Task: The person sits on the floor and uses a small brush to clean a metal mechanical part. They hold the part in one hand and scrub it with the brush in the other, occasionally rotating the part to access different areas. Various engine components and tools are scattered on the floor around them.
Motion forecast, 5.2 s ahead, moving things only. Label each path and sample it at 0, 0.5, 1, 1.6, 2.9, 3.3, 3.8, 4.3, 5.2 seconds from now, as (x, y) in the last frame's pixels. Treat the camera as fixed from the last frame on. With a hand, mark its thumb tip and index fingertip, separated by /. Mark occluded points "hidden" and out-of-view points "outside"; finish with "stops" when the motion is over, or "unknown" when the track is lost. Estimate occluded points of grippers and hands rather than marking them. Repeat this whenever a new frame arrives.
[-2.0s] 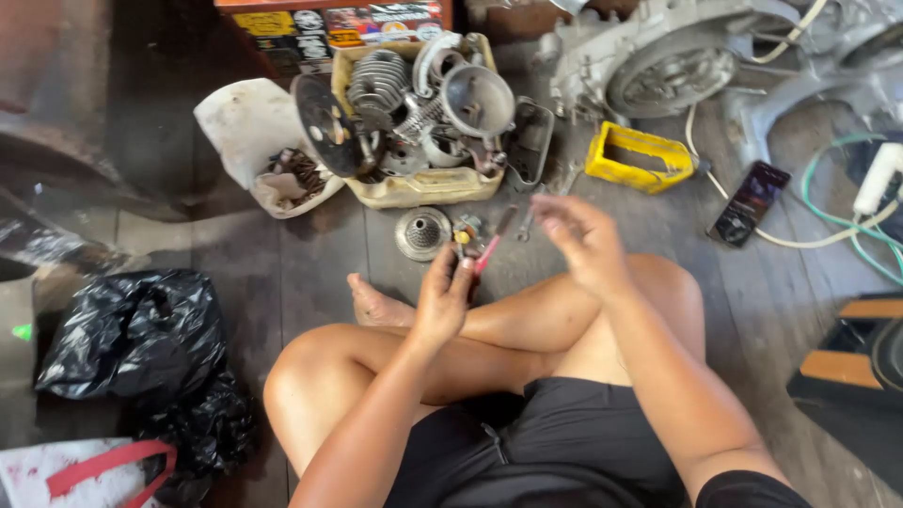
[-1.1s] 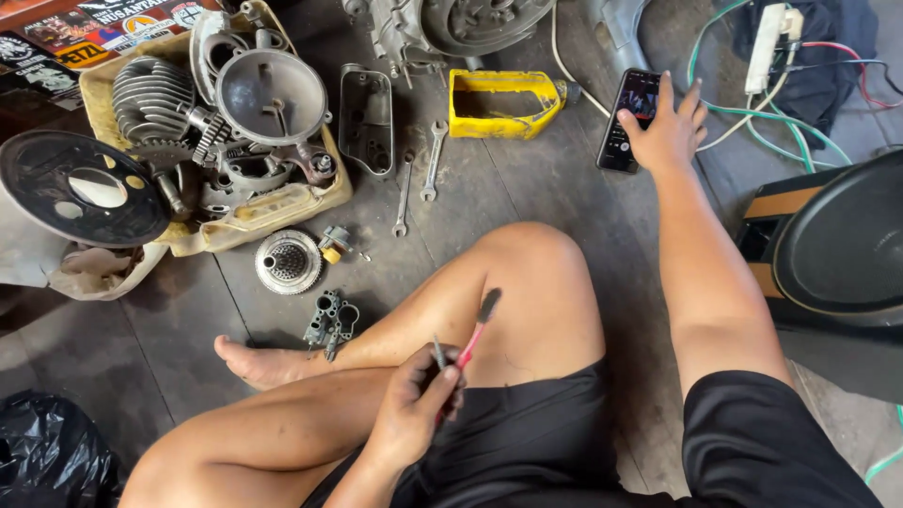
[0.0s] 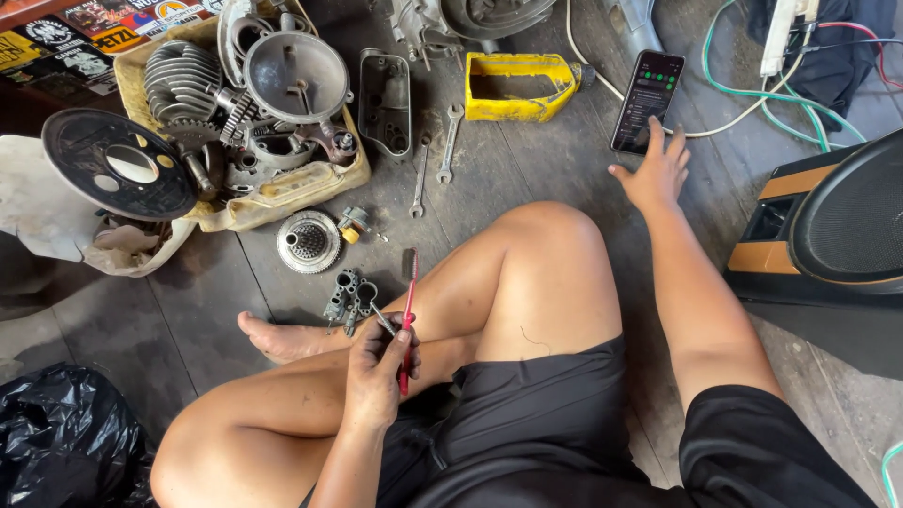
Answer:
small red-handled brush: (408, 320) (389, 317) (338, 310) (372, 305) (380, 323) (417, 347) (817, 499) outside outside
thin metal rod with spring: (384, 320) (366, 324) (313, 322) (349, 319) (347, 322) (389, 321) (835, 460) outside outside
left hand: (404, 334)/(408, 319) (387, 334)/(392, 318) (339, 329)/(341, 310) (369, 324)/(370, 310) (354, 348)/(355, 322) (390, 365)/(406, 333) (783, 484)/(818, 470) outside outside
right hand: (615, 172)/(656, 119) (624, 166)/(665, 127) (624, 172)/(653, 134) (588, 157)/(624, 111) (400, 332)/(388, 327) (441, 354)/(429, 349) outside/(835, 506) outside outside

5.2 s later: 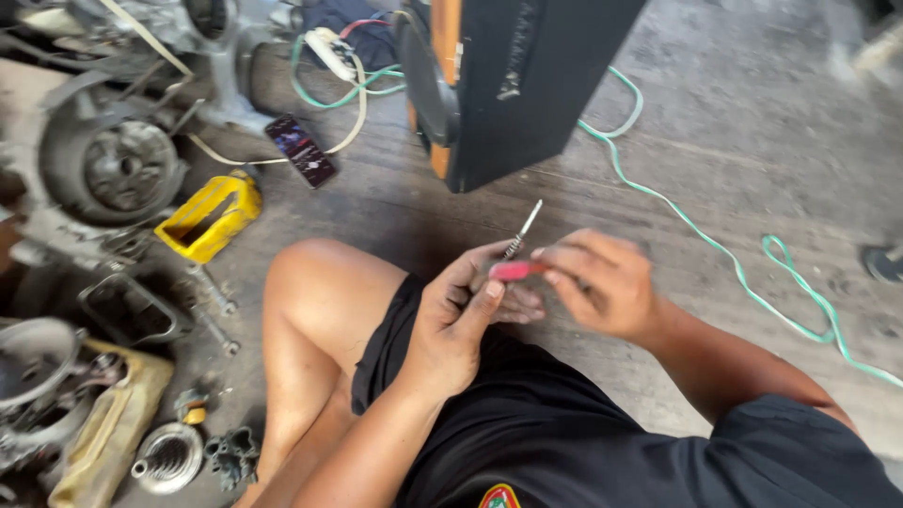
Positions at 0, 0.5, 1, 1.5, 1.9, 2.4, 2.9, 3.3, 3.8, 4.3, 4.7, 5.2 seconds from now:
small red-handled brush: (536, 267) (395, 333) (455, 291) (471, 312) (474, 306) (457, 358) (453, 336) (306, 377) (107, 438) (114, 443) (131, 428) (141, 451)
thin metal rod with spring: (518, 240) (374, 326) (430, 294) (437, 301) (451, 312) (448, 316) (419, 320) (270, 353) (73, 466) (69, 462) (102, 462) (105, 463)
left hand: (493, 281)/(513, 245) (377, 380)/(382, 333) (430, 343)/(441, 303) (441, 343)/(452, 311) (446, 354)/(462, 311) (439, 371)/(456, 327) (425, 367)/(431, 326) (291, 398)/(280, 358) (96, 489)/(80, 466) (85, 486)/(78, 462) (117, 487)/(110, 461) (127, 482)/(109, 465)
right hand: (551, 269)/(540, 255) (418, 322)/(407, 316) (466, 289)/(459, 280) (489, 305)/(481, 295) (496, 297)/(491, 288) (482, 339)/(472, 330) (470, 324)/(460, 317) (344, 355)/(313, 356) (122, 427)/(116, 431) (121, 433)/(120, 437) (144, 421)/(142, 422) (147, 436)/(150, 440)

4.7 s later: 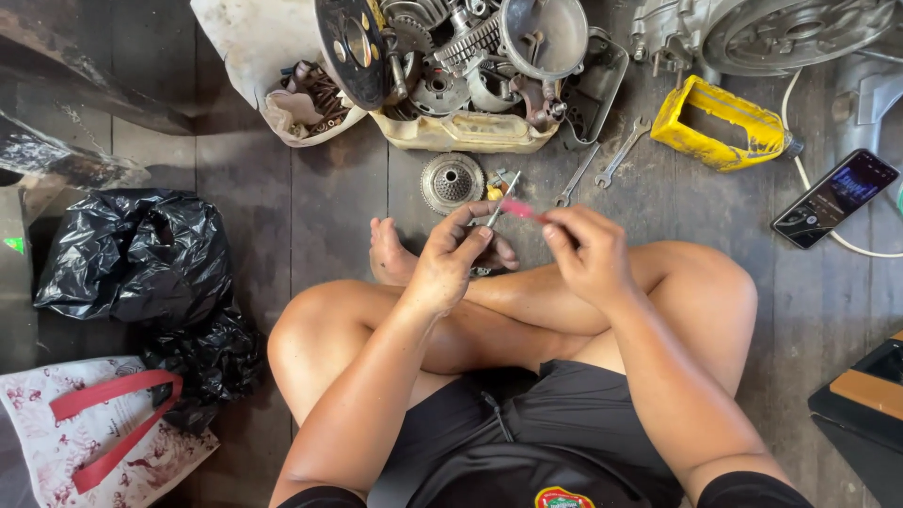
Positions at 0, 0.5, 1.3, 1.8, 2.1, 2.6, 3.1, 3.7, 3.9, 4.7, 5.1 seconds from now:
small red-handled brush: (535, 216) (519, 239) (546, 207) (553, 211) (538, 224) (565, 202) (534, 216) (521, 244) (540, 222) (552, 208) (537, 230)
left hand: (484, 229)/(499, 207) (490, 238)/(498, 209) (498, 245)/(506, 218) (501, 250)/(507, 222) (500, 247)/(512, 220) (491, 239)/(509, 223) (499, 240)/(513, 230) (501, 242)/(514, 235) stops
right hand: (547, 229)/(542, 223) (538, 242)/(531, 243) (561, 220)/(551, 214) (568, 225)/(560, 217) (555, 235)/(549, 229) (578, 212)/(572, 206) (546, 221)/(540, 221) (533, 247)/(524, 249) (555, 232)/(546, 233) (567, 223)/(557, 226) (553, 240)/(545, 244)

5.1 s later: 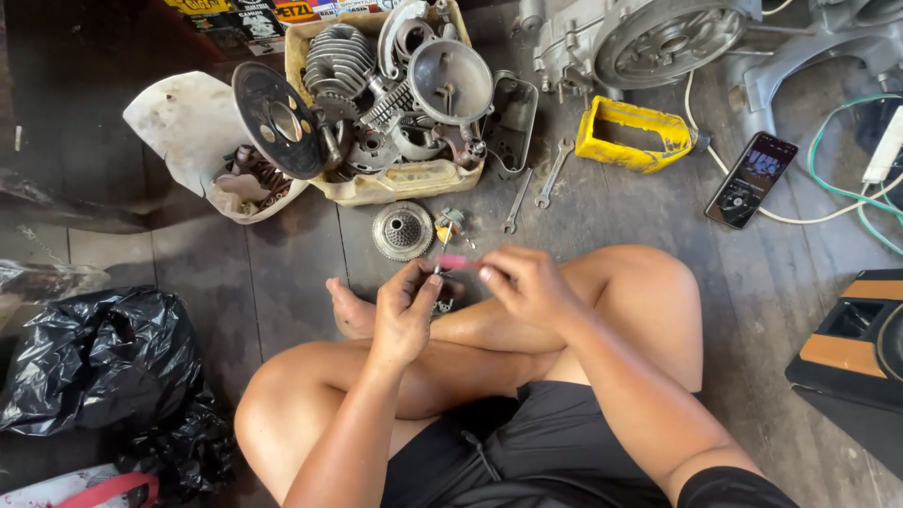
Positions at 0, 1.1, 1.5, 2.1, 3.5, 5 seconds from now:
small red-handled brush: (470, 264) (479, 256) (467, 284) (472, 269) (473, 269) (480, 257)
left hand: (434, 279)/(451, 275) (442, 285)/(451, 280) (446, 288)/(449, 283) stops

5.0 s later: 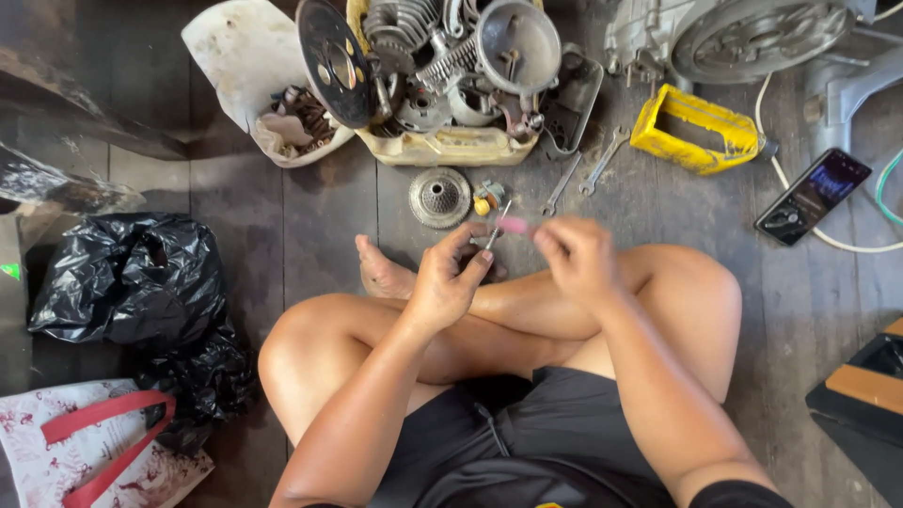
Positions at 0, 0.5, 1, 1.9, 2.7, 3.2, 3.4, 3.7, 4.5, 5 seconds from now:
small red-handled brush: (529, 229) (528, 233) (534, 213) (530, 214) (522, 237) (515, 252) (529, 230) (534, 221) (517, 241) (511, 253)
left hand: (493, 258)/(502, 237) (499, 261)/(499, 236) (495, 258)/(496, 235) (486, 251)/(496, 231) (479, 242)/(498, 223) (477, 240)/(497, 226) (480, 245)/(497, 228) (484, 250)/(498, 228) (482, 247)/(499, 228) (469, 239)/(491, 221)
right hand: (537, 231)/(539, 245) (535, 236)/(538, 246) (542, 218)/(542, 231) (537, 219)/(540, 230) (529, 239)/(529, 249) (521, 250)/(523, 258) (534, 232)/(535, 239) (541, 223)/(542, 234) (528, 242)/(530, 253) (521, 251)/(525, 261)

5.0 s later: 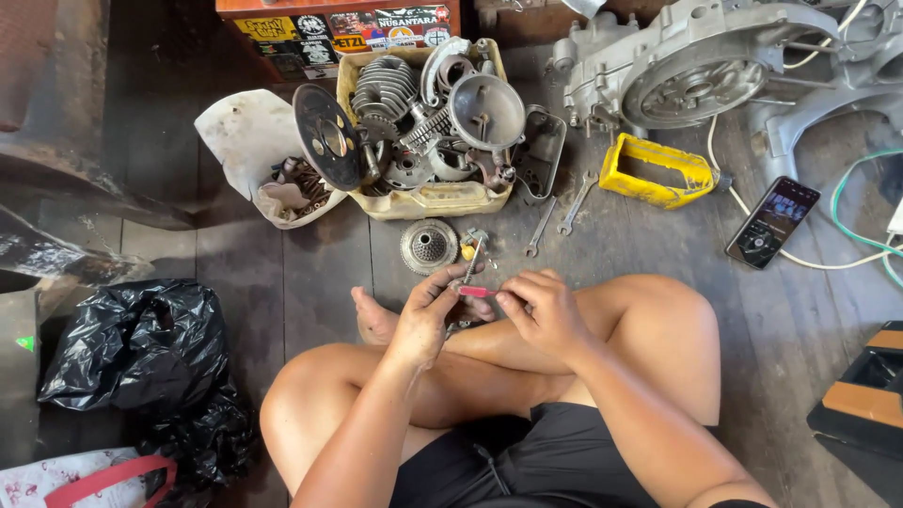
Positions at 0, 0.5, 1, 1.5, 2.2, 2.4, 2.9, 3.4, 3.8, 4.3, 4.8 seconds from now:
small red-handled brush: (490, 294) (502, 275) (513, 262) (500, 283) (507, 257) (507, 260) (491, 292) (499, 282) (495, 290) (497, 292) (515, 256)
left hand: (452, 285)/(471, 268) (458, 286)/(475, 277) (469, 291)/(482, 261) (464, 286)/(481, 262) (460, 287)/(476, 266) (461, 286)/(479, 264) (461, 288)/(478, 266) (462, 288)/(478, 265) (461, 286)/(479, 262) (461, 289)/(477, 266) (469, 292)/(483, 264)
right hand: (498, 291)/(504, 300) (511, 274)/(515, 288) (521, 263)/(522, 276) (509, 283)/(510, 295) (509, 269)/(513, 281) (515, 264)/(519, 275) (499, 289)/(506, 300) (506, 279)/(511, 293) (500, 284)/(508, 299) (503, 288)/(508, 299) (520, 258)/(523, 270)

